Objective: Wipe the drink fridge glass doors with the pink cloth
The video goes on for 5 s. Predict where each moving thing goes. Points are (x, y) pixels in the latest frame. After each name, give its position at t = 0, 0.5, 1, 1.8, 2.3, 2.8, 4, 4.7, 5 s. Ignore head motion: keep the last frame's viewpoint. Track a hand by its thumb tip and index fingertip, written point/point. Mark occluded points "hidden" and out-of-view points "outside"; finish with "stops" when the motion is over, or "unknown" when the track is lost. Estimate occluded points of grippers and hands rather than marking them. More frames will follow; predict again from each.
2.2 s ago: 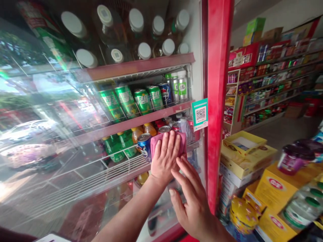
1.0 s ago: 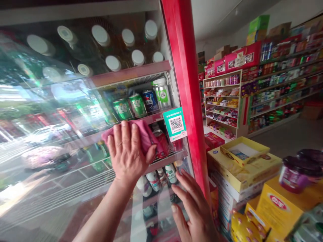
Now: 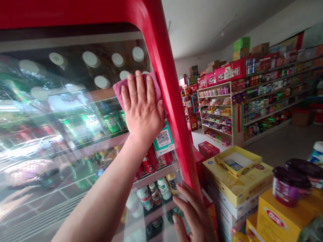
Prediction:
pink cloth: (139, 93) (153, 132) (165, 163) (139, 173) (119, 185) (34, 235) outside outside outside
left hand: (162, 103)/(150, 77) (172, 139)/(163, 119) (178, 170)/(175, 155) (156, 179)/(143, 164) (140, 191)/(126, 175) (77, 224)/(41, 218) outside outside outside
right hand: (178, 213)/(174, 199) (184, 218)/(178, 204) (184, 221)/(178, 208) (188, 210)/(182, 197) (138, 220)/(133, 207) outside/(89, 229) outside outside outside

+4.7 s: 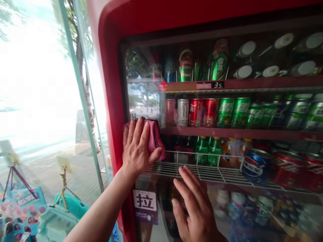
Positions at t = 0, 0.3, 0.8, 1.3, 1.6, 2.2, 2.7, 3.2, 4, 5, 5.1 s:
pink cloth: (144, 139) (144, 114) (165, 102) (222, 106) (182, 105) (253, 101) (234, 97) (297, 93) outside outside outside
left hand: (162, 147)/(148, 123) (162, 121)/(147, 92) (187, 113)/(166, 80) (244, 126)/(237, 87) (200, 116)/(183, 83) (271, 122)/(260, 81) (248, 114)/(237, 76) (312, 116)/(304, 70) outside outside outside
right hand: (179, 198)/(175, 181) (169, 179)/(165, 162) (196, 170)/(192, 153) (237, 167)/(237, 147) (272, 165)/(273, 145) (299, 169)/(303, 149) (321, 174)/outside outside outside outside outside

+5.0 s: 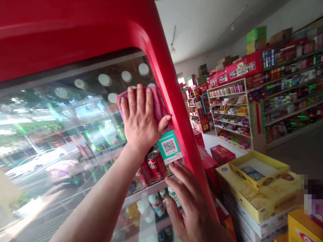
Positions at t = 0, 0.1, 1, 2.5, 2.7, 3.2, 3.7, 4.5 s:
pink cloth: (143, 108) (146, 108) (156, 136) (100, 157) (112, 155) (45, 189) (48, 204) (107, 170)
left hand: (167, 117)/(146, 90) (171, 116)/(157, 90) (170, 148)/(163, 127) outside outside outside outside outside
right hand: (172, 197)/(166, 180) (177, 195)/(171, 179) (168, 166)/(164, 151) (97, 168)/(81, 150) (110, 160)/(98, 139) (36, 209)/(17, 190) (44, 208)/(34, 188) (103, 178)/(96, 158)

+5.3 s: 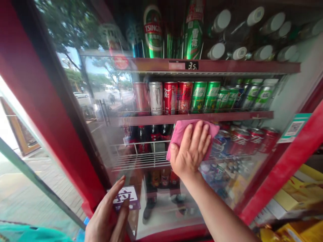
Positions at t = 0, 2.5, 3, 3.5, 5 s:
pink cloth: (192, 139) (106, 138) (164, 161) (164, 164) (141, 163)
right hand: (172, 143)/(191, 125) (87, 151)/(85, 128) (147, 170)/(154, 152) (151, 170)/(165, 155) (168, 200)/(160, 193)

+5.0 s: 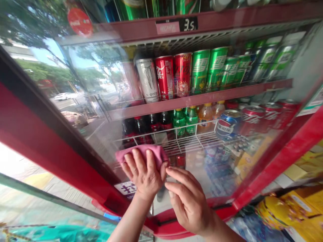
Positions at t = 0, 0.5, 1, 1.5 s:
pink cloth: (142, 157) (117, 164) (171, 147) (207, 144)
left hand: (164, 160)/(150, 151) (141, 167)/(118, 156) (187, 153)/(175, 140) (218, 153)/(223, 138)
right hand: (176, 192)/(166, 187) (188, 195)/(179, 191) (223, 188)/(217, 183) (260, 198)/(254, 194)

